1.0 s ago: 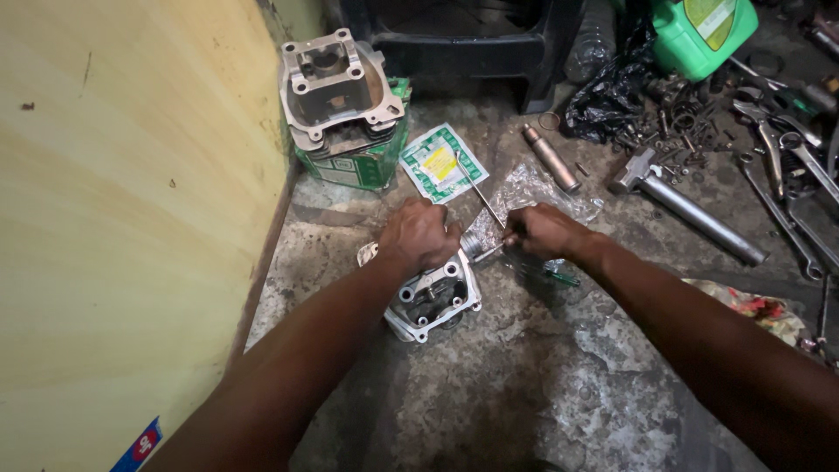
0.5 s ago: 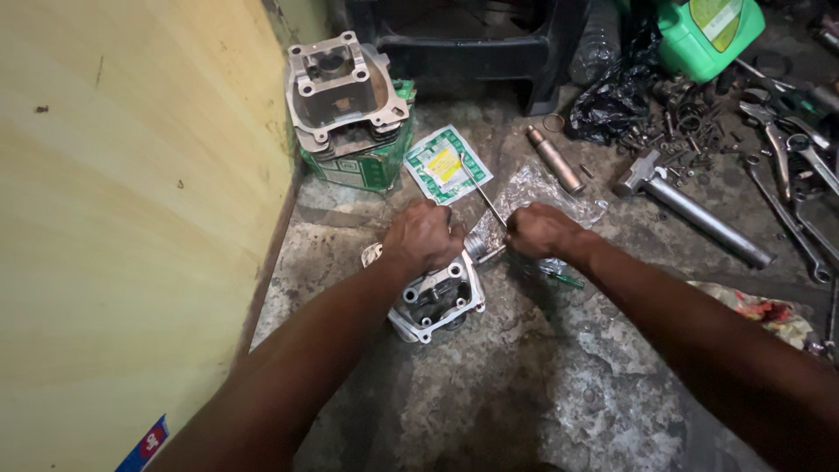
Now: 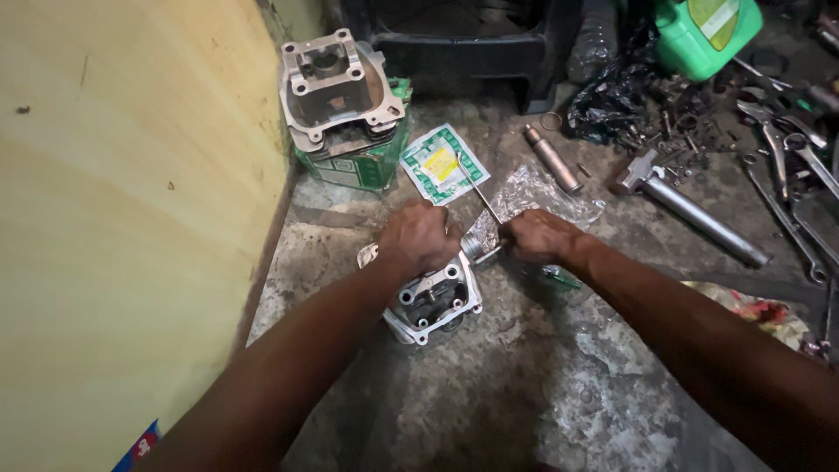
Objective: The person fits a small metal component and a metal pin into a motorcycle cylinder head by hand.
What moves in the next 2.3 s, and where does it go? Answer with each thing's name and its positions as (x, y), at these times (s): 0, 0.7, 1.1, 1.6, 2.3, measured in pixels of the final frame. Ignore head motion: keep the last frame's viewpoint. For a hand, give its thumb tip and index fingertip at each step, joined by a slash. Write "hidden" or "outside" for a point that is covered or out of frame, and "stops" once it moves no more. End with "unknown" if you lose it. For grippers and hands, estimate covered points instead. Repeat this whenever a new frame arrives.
silver metal pin: (489, 254) (477, 224) (471, 224) (473, 223) (487, 218)
left hand: (458, 225)/(435, 225) (447, 236)/(455, 219) (445, 240)/(455, 229) (446, 237)/(450, 231) (463, 228)/(455, 227)
right hand: (514, 246)/(509, 244) (498, 211)/(491, 210) (505, 215)/(484, 211) (484, 209)/(483, 206) (492, 215)/(496, 202)

